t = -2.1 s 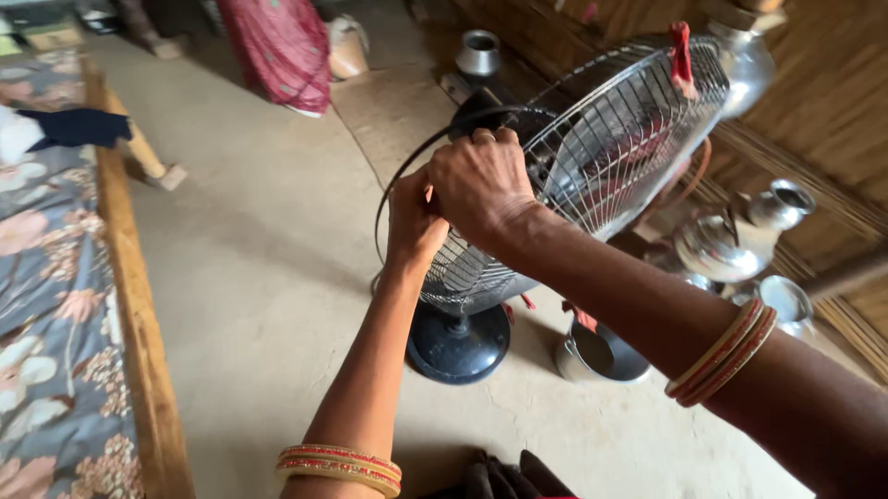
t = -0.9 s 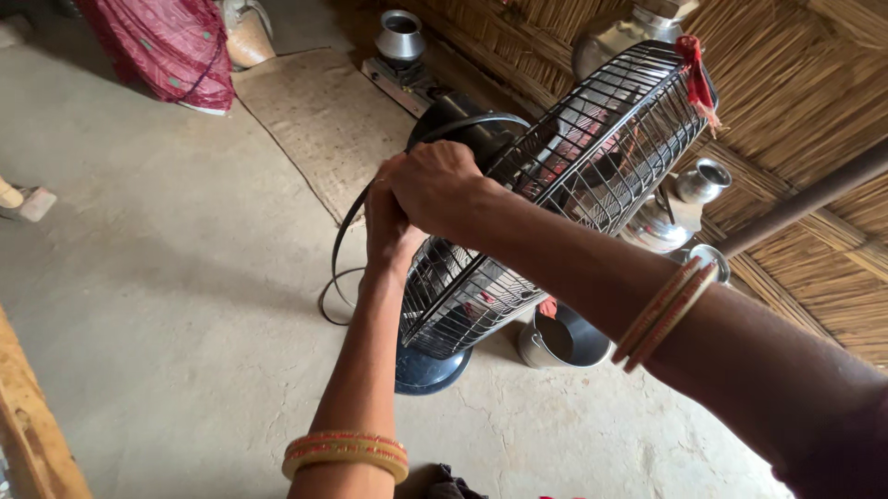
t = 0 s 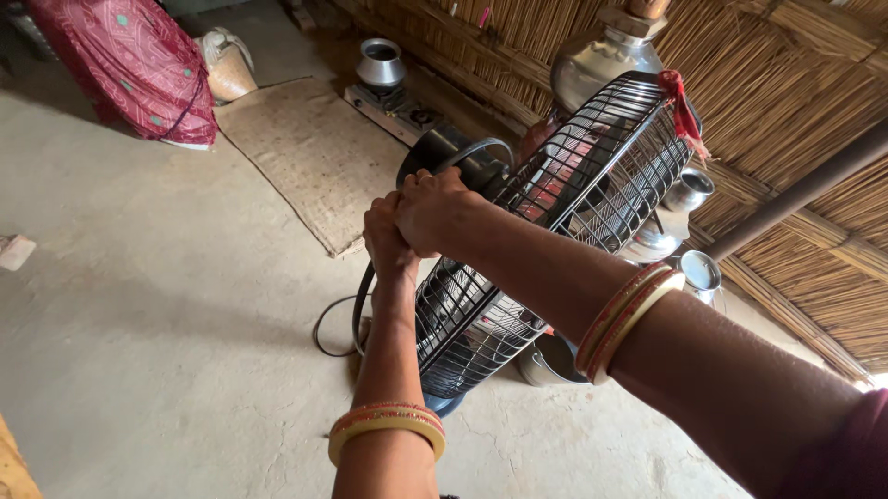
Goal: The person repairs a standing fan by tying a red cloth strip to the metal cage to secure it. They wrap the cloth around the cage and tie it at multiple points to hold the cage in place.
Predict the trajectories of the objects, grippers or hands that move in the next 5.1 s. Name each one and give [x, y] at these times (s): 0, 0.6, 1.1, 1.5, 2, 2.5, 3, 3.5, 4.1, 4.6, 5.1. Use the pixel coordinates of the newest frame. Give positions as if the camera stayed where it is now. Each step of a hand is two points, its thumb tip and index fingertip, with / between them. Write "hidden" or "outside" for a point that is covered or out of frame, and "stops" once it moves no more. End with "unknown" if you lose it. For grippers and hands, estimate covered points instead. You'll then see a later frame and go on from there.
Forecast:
black standing fan with wire cage: [534, 229] [536, 239] [539, 246] [506, 285] [576, 275] [639, 255] [632, 247] [634, 247] [668, 229] [661, 214] [664, 218]
black plastic fan rim ring: [430, 247] [445, 236] [490, 248] [520, 264] [595, 254] [645, 230] [638, 231] [628, 232] [661, 215] stops
left hand: [393, 193]/[407, 201] [468, 160]/[463, 162] [523, 150]/[505, 146] [593, 151]/[589, 123] [636, 170]/[640, 132] [655, 152]/[679, 107] [664, 127]/[682, 93] [627, 122]/[654, 77] [618, 137]/[644, 98] [590, 149]/[602, 111] [606, 148]/[621, 110]
right hand: [434, 252]/[421, 215] [467, 165]/[486, 165] [519, 145]/[522, 137] [578, 151]/[580, 138] [640, 122]/[639, 87] [646, 129]/[653, 97] [665, 104]/[662, 52] [687, 101]/[665, 60] [694, 93]/[695, 67] [685, 89]/[678, 78] [681, 96]/[666, 78]

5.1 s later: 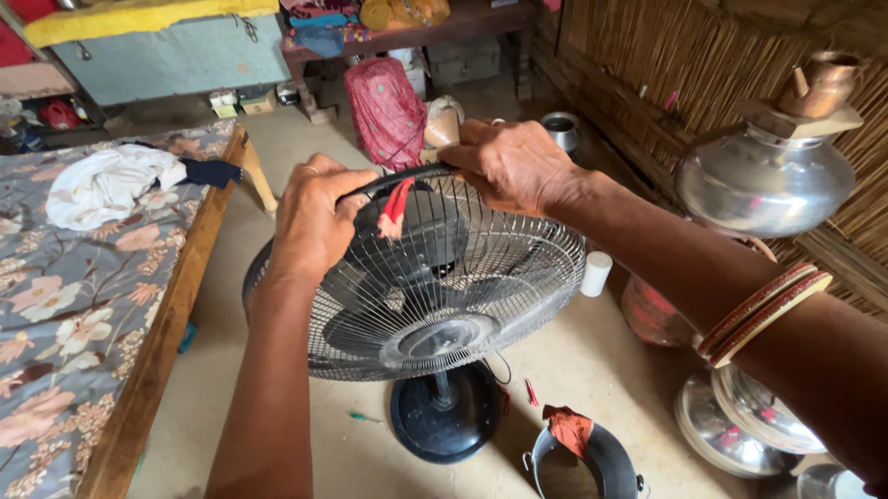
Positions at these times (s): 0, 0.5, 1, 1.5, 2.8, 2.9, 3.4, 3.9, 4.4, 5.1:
left hand: [359, 199]/[374, 173] [360, 197]/[373, 172] [352, 194]/[367, 170] [358, 181]/[372, 162] [350, 196]/[370, 177] [372, 193]/[386, 183] [442, 179]/[436, 171] [434, 180]/[445, 161] [461, 179]/[458, 172] [461, 177]/[462, 169]
right hand: [460, 176]/[446, 158] [459, 183]/[445, 164] [454, 176]/[440, 157] [456, 164]/[441, 151] [463, 179]/[444, 169] [461, 180]/[446, 171] [469, 190]/[460, 169] [472, 190]/[463, 167] [483, 182]/[472, 163] [517, 198]/[517, 172]

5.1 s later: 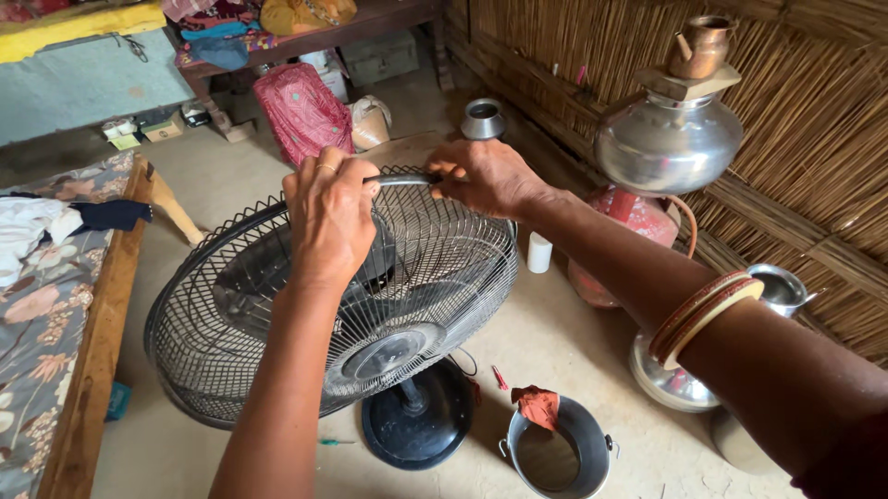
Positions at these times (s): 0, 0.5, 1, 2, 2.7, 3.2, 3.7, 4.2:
black plastic fan rim ring: [336, 298] [337, 297] [336, 299] [340, 301] [350, 310] [353, 319] [361, 326] [348, 315]
left hand: [374, 185]/[373, 176] [376, 185]/[374, 175] [374, 185]/[373, 174] [375, 183]/[369, 172] [367, 191]/[373, 172] [342, 184]/[329, 153] [287, 223]/[292, 185] [264, 237]/[274, 196]
right hand: [437, 196]/[433, 170] [486, 204]/[478, 186] [494, 197]/[486, 192] [486, 201]/[481, 193] [491, 201]/[468, 182] [360, 180]/[348, 158] [327, 198]/[309, 179] [331, 186]/[333, 178]

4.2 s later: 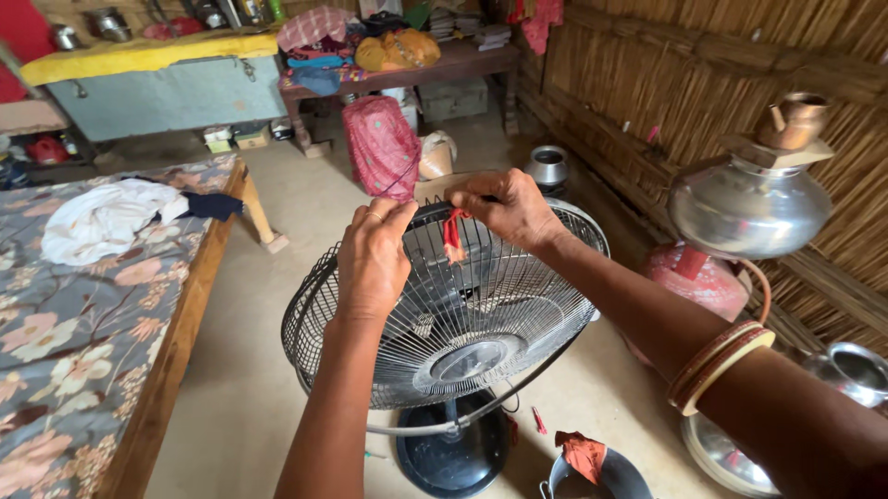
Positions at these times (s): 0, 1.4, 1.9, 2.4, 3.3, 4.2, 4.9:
black standing fan with wire cage: [447, 305] [436, 311] [438, 315] [450, 320] [441, 317] [432, 314] [439, 308]
black plastic fan rim ring: [454, 316] [444, 362] [439, 334] [456, 337] [445, 322] [435, 311] [443, 304]
left hand: [395, 235]/[412, 202] [396, 237]/[413, 210] [395, 236]/[413, 210] [359, 254]/[365, 229] [291, 318]/[292, 300] [317, 292]/[318, 275] [317, 295]/[317, 278]
right hand: [459, 200]/[457, 194] [458, 221]/[447, 202] [447, 224]/[436, 205] [430, 227]/[414, 214] [428, 223]/[407, 213] [478, 206]/[464, 195] [487, 190]/[472, 191]

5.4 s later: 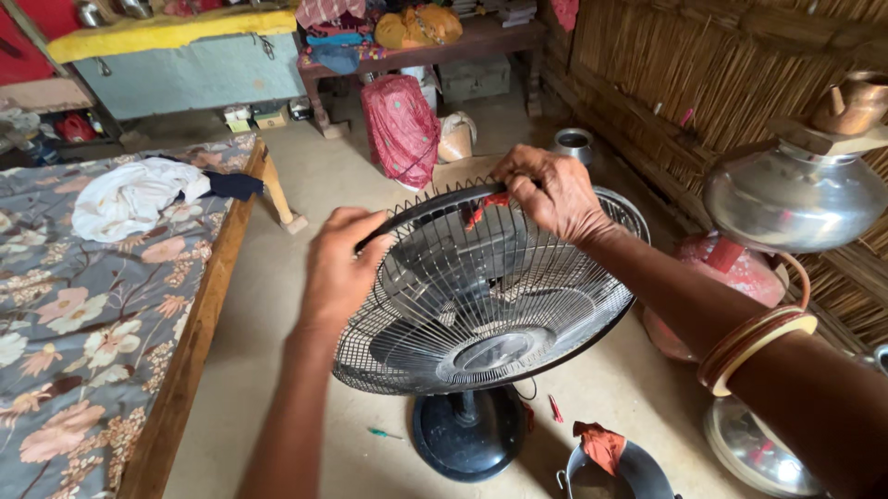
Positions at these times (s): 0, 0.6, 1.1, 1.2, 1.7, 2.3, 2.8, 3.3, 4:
black standing fan with wire cage: [483, 291] [482, 290] [482, 289] [484, 289] [485, 286] [485, 284] [484, 280] [471, 282] [459, 286]
black plastic fan rim ring: [488, 288] [481, 287] [482, 286] [484, 286] [483, 283] [482, 284] [478, 276] [465, 279] [455, 284]
left hand: [389, 238]/[384, 214] [450, 202]/[452, 185] [451, 202]/[452, 184] [452, 202]/[451, 185] [470, 205]/[482, 172] [507, 185]/[494, 178] [532, 194]/[546, 171] [527, 207]/[543, 174] [532, 196]/[545, 173]
right hand: [520, 179]/[504, 174] [499, 192]/[499, 181] [498, 196]/[499, 179] [498, 195]/[497, 179] [512, 195]/[506, 171] [558, 196]/[538, 166] [572, 204]/[555, 172] [605, 231]/[583, 200] [616, 239]/[613, 224]

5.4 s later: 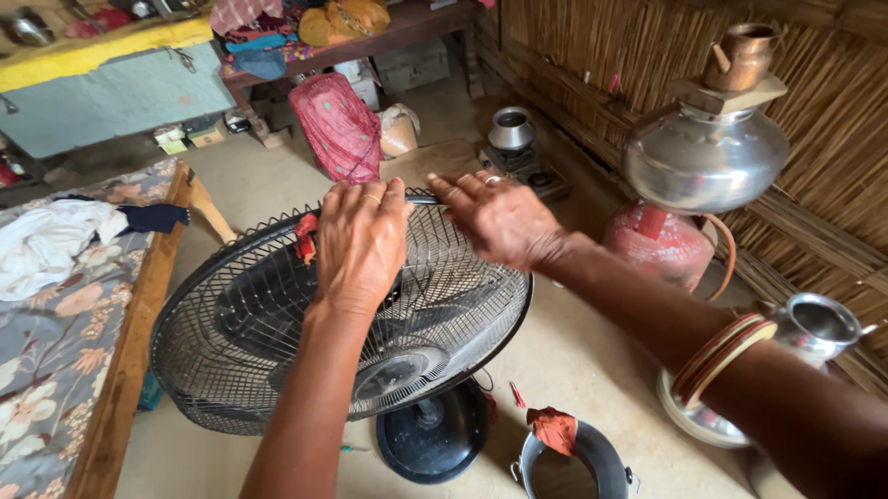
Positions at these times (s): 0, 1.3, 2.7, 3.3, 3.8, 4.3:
black standing fan with wire cage: [350, 315] [361, 298] [365, 302] [365, 302] [365, 302] [383, 292]
black plastic fan rim ring: [343, 310] [359, 295] [359, 299] [359, 299] [359, 299] [379, 281]
left hand: [409, 204]/[394, 179] [357, 204]/[344, 181] [327, 328]/[300, 276] [358, 432]/[326, 388] [395, 463]/[371, 431] [424, 444]/[411, 416]
right hand: [455, 221]/[435, 172] [440, 190]/[420, 171] [335, 318]/[308, 273] [361, 432]/[337, 391] [388, 460]/[376, 431] [424, 441]/[414, 420]

